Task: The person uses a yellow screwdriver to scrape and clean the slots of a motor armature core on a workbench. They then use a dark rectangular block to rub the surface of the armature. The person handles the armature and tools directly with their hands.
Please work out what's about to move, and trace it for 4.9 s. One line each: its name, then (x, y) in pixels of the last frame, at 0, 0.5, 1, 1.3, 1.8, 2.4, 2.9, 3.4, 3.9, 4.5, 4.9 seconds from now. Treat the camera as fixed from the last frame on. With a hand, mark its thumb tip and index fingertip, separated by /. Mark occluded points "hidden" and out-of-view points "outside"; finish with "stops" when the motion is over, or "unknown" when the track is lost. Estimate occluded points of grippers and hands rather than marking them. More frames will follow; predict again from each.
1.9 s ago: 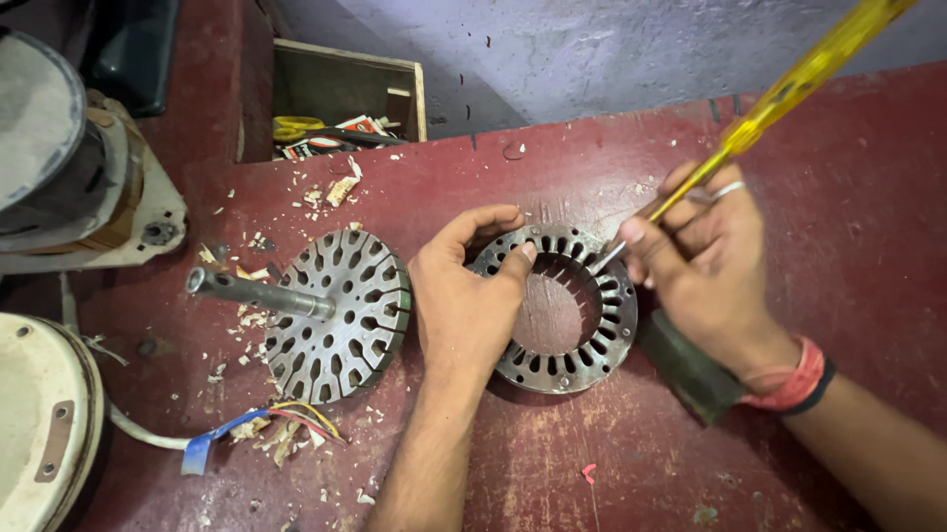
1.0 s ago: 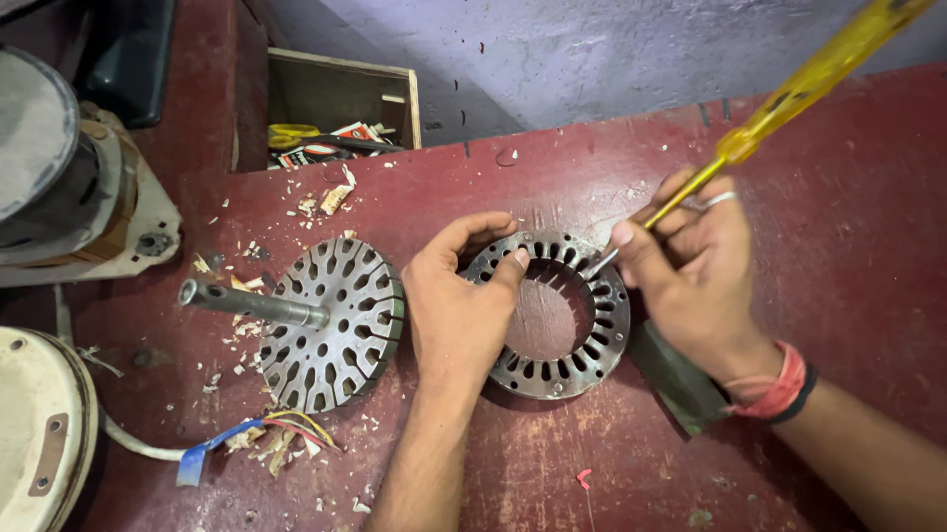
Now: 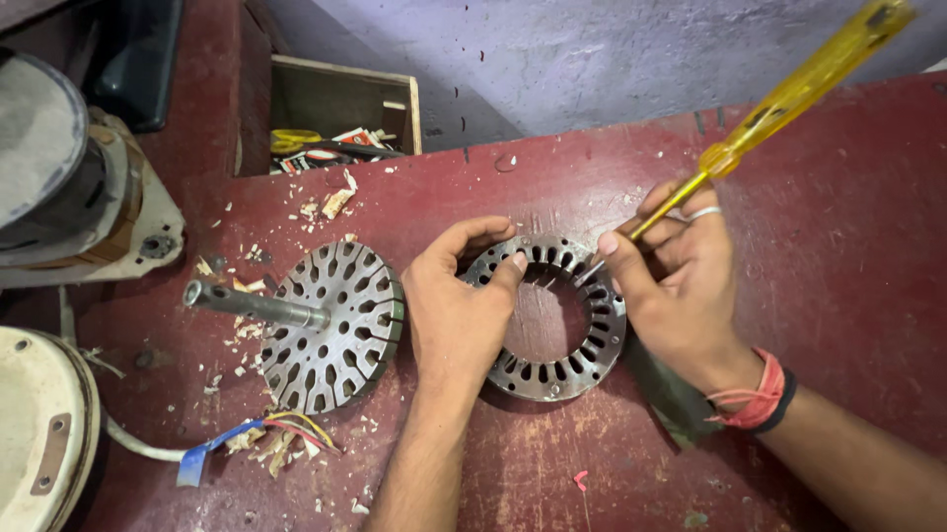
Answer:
yellow screwdriver: (722, 157) (722, 158) (724, 152) (741, 141) (738, 140) (755, 149) (769, 350) (786, 379) (786, 386) (766, 391) (751, 391)
right hand: (612, 227)/(649, 195) (610, 226)/(647, 195) (614, 225)/(652, 197) (619, 220)/(660, 194) (621, 219)/(659, 194) (633, 224)/(673, 193) (631, 296)/(642, 295) (634, 304)/(652, 305) (636, 309)/(651, 310) (634, 303)/(644, 302) (617, 295)/(640, 313)

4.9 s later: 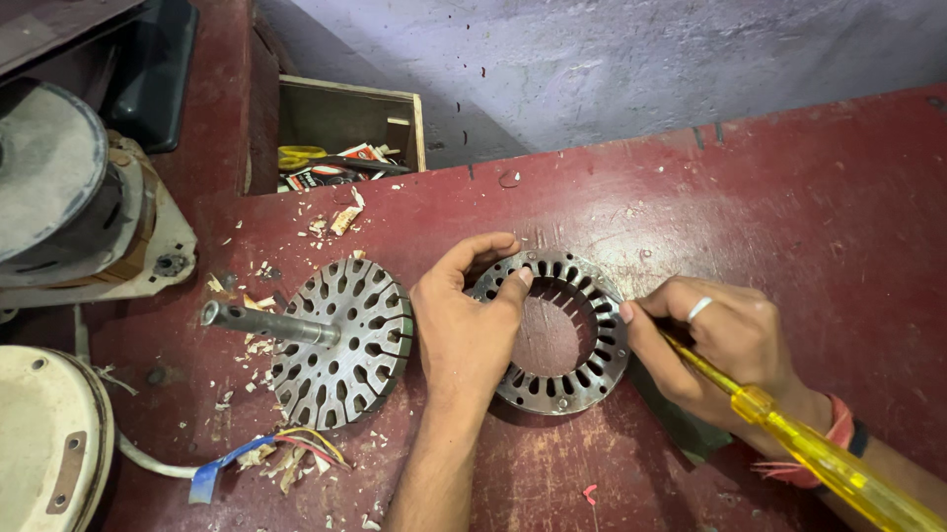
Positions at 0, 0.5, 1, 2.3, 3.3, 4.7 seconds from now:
yellow screwdriver: (756, 406) (737, 401) (749, 409) (737, 398) (742, 377) (738, 385)
right hand: (623, 311)/(645, 329) (622, 306)/(641, 323) (625, 310)/(639, 325) (621, 298)/(638, 312) (613, 293)/(626, 308) (609, 302)/(624, 311)

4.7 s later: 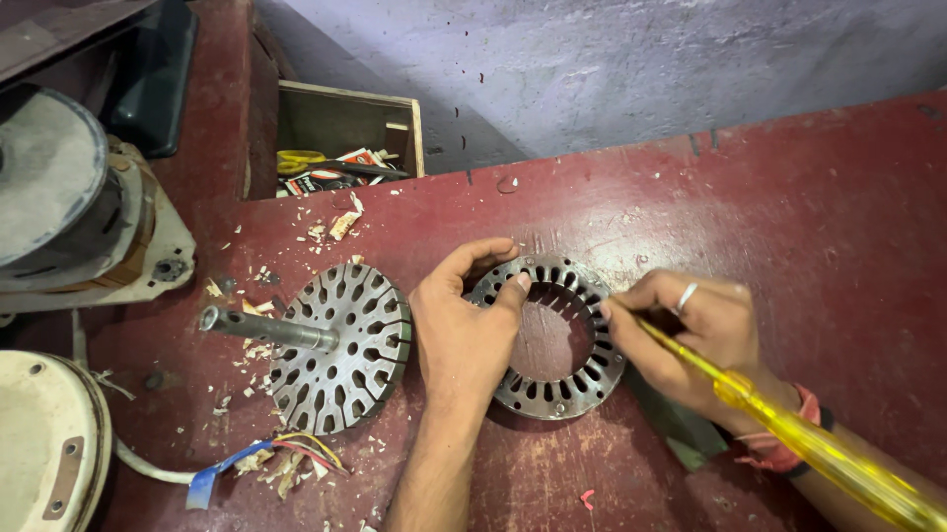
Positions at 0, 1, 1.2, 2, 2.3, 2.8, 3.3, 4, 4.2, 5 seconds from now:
yellow screwdriver: (737, 390) (766, 371) (733, 343) (777, 357) (777, 352) (780, 348) (766, 331) (767, 343) (777, 349) (795, 349)
left hand: (517, 281)/(509, 252) (520, 281)/(509, 249) (520, 281)/(511, 250) (518, 282)/(510, 250) (518, 282)/(510, 250) (521, 281)/(512, 252) (521, 280)/(513, 251) (520, 281)/(509, 249) (521, 284)/(500, 243) (526, 301)/(512, 253)
right hand: (609, 308)/(624, 316) (620, 292)/(623, 299) (609, 286)/(611, 291) (628, 290)/(632, 298) (631, 290)/(635, 301) (631, 289)/(633, 301) (625, 288)/(628, 301) (623, 292)/(628, 306) (628, 291)/(636, 308) (647, 285)/(648, 298)

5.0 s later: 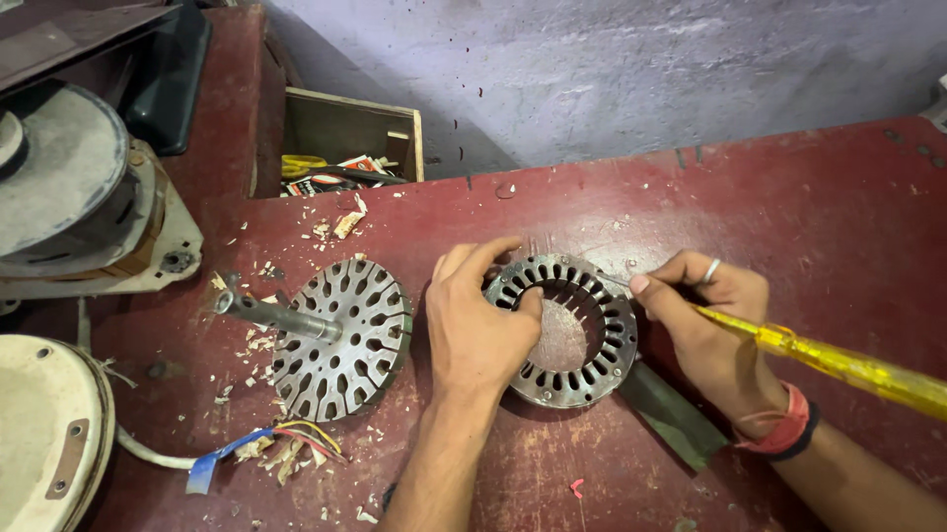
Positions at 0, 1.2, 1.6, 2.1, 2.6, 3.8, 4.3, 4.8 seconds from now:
yellow screwdriver: (778, 341) (794, 369) (774, 370) (759, 354) (778, 370) (758, 370) stops
left hand: (528, 293)/(516, 247) (519, 283)/(505, 249) (523, 281)/(489, 226) (527, 280)/(499, 241) (525, 278)/(501, 240) (525, 278)/(506, 247) stops
right hand: (642, 281)/(642, 294) (647, 294)/(653, 300) (636, 295)/(638, 297) (636, 293)/(635, 299) (642, 294)/(640, 294) (624, 300)/(632, 309) (625, 298)/(632, 309) (634, 288)/(634, 298)

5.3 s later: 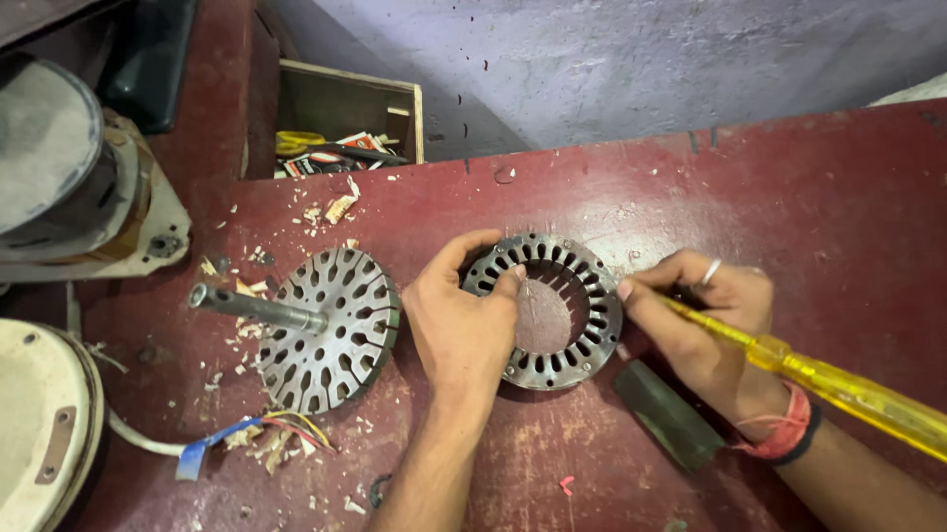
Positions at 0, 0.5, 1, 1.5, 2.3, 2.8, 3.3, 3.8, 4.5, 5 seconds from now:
yellow screwdriver: (771, 355) (775, 331) (802, 179) (775, 172) (768, 163) (753, 176) (749, 178) (742, 182) (751, 180) (733, 185)
slotted metal ring core: (542, 310) (544, 309) (566, 317) stops
left hand: (512, 270)/(495, 237) (519, 270)/(496, 233) (534, 272)/(515, 239) (532, 280)/(512, 249) (530, 278)/(512, 251) (530, 277)/(511, 250) (529, 278)/(509, 252) (529, 276)/(507, 251) (530, 275)/(510, 249) (535, 274)/(516, 250)
right hand: (628, 286)/(628, 289) (650, 261)/(646, 235) (661, 241)/(651, 250) (647, 236)/(641, 251) (637, 236)/(639, 246) (631, 239)/(629, 248) (633, 238)/(631, 251) (629, 241)/(628, 255) (632, 237)/(631, 255) (618, 251)/(617, 266)

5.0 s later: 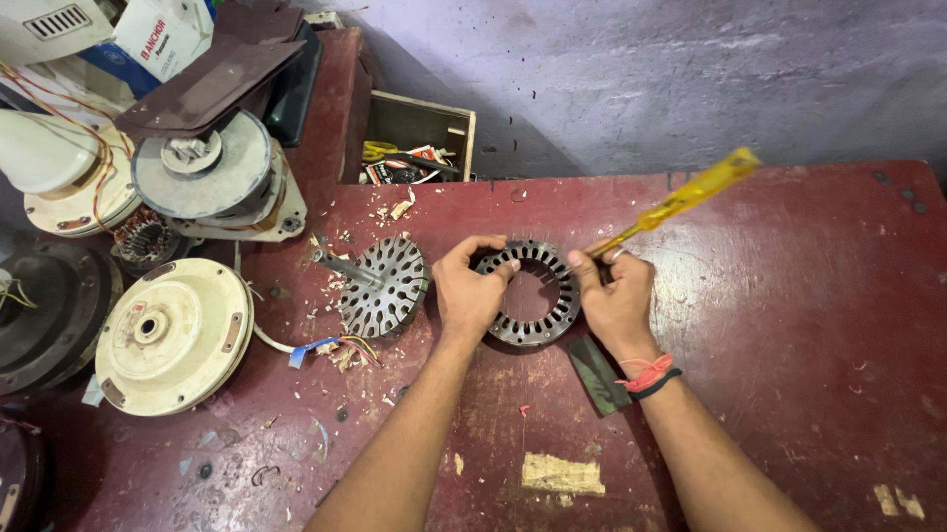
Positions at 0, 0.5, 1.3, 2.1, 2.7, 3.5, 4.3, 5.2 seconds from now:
yellow screwdriver: (651, 219) (647, 222) (651, 221) (671, 220) (648, 225) (663, 221) (673, 198) (643, 333)
slotted metal ring core: (525, 293) (524, 294) (524, 293) (526, 292) (526, 292) (526, 290) (512, 302) (506, 297)
left hand: (513, 263)/(502, 247) (512, 265)/(500, 248) (511, 263)/(499, 246) (510, 264)/(500, 248) (511, 263)/(501, 245) (510, 262)/(500, 244) (493, 271)/(484, 255) (491, 267)/(479, 251)
right hand: (572, 255)/(572, 265) (570, 253)/(572, 264) (573, 250)/(576, 261) (586, 246)/(588, 257) (573, 250)/(577, 260) (583, 247)/(584, 256) (611, 237)/(600, 243) (554, 389)/(574, 353)

